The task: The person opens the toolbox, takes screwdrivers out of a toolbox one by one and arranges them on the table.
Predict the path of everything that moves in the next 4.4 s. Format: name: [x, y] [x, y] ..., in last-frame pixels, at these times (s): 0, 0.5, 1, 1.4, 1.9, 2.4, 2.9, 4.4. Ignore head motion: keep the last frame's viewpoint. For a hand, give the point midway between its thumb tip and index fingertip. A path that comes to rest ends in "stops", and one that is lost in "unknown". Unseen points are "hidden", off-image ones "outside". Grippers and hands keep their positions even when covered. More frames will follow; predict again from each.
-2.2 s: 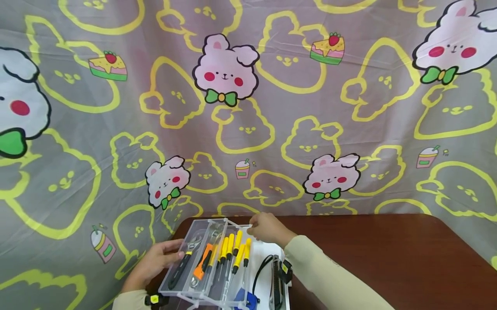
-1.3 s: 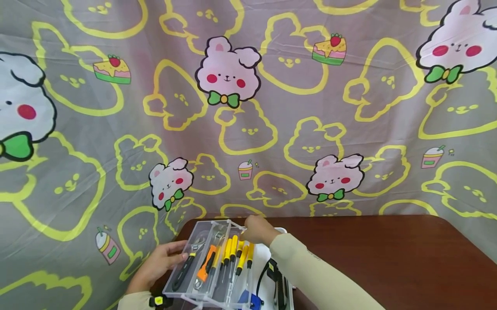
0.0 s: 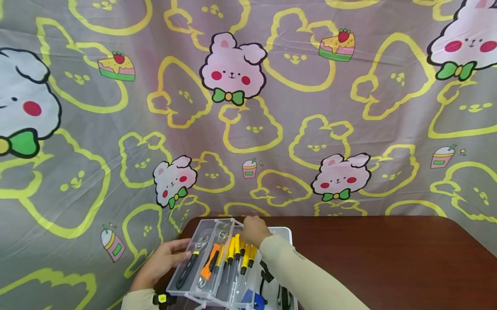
yellow-handled screwdriver: [242, 251] [243, 252] [244, 249] [244, 248] [244, 247] [245, 243] [248, 241] [273, 238]
right hand: [242, 236] [242, 238] [243, 235] [240, 231] [241, 226] [242, 223] [245, 221] [267, 219]

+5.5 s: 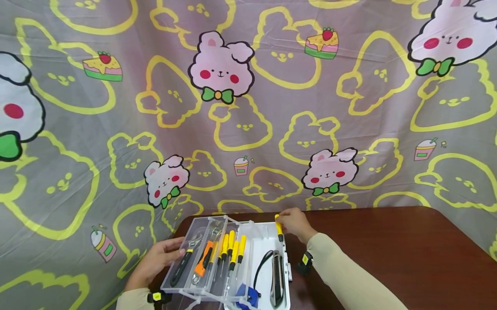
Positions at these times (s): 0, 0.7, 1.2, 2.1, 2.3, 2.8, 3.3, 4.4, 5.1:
yellow-handled screwdriver: [280, 237] [287, 240] [292, 242] [298, 249] [299, 251] [305, 252] [310, 252] [316, 252] [316, 253]
right hand: [276, 219] [284, 221] [289, 225] [295, 233] [296, 235] [301, 236] [306, 236] [312, 239] [313, 239]

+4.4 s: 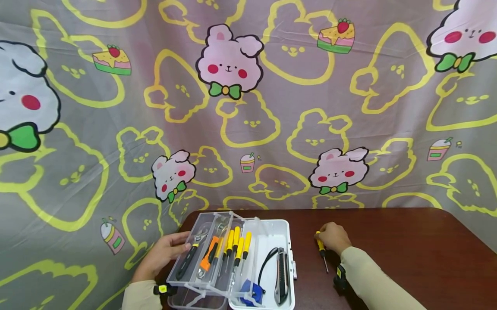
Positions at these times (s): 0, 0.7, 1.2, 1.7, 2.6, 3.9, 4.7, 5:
right hand: [318, 238] [319, 238] [319, 235] [313, 228] [287, 216] [248, 222] [242, 228] [239, 230]

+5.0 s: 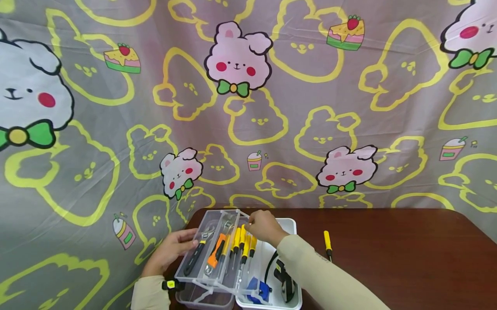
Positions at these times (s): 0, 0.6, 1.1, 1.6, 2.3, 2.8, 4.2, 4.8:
yellow-handled screwdriver: [241, 245] [242, 245] [242, 245] [242, 246] [238, 248] [237, 249] [246, 234] [248, 227]
right hand: [246, 228] [245, 233] [246, 234] [242, 237] [245, 238] [245, 236] [246, 214] [247, 205]

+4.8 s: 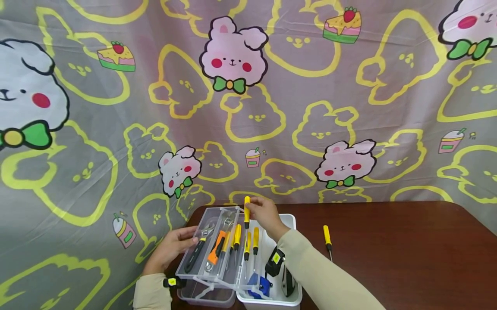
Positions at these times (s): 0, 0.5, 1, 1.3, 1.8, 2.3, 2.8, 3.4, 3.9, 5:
yellow-handled screwdriver: [247, 224] [251, 223] [258, 222] [264, 220] [275, 220] [283, 220] [294, 219] [313, 224] [326, 230] [336, 243]
right hand: [245, 203] [249, 201] [256, 201] [261, 200] [272, 199] [281, 199] [292, 198] [312, 205] [324, 212] [334, 226]

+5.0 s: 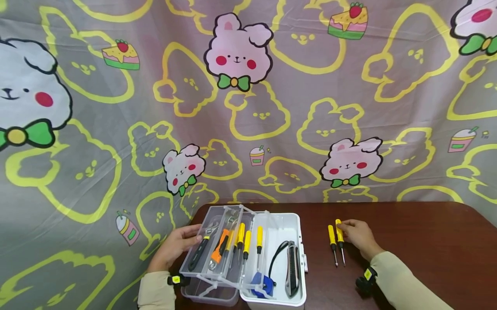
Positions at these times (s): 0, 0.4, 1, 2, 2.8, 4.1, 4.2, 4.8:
right hand: [339, 226] [339, 230] [338, 232] [340, 231] [316, 218] [266, 213] [264, 213] [253, 215]

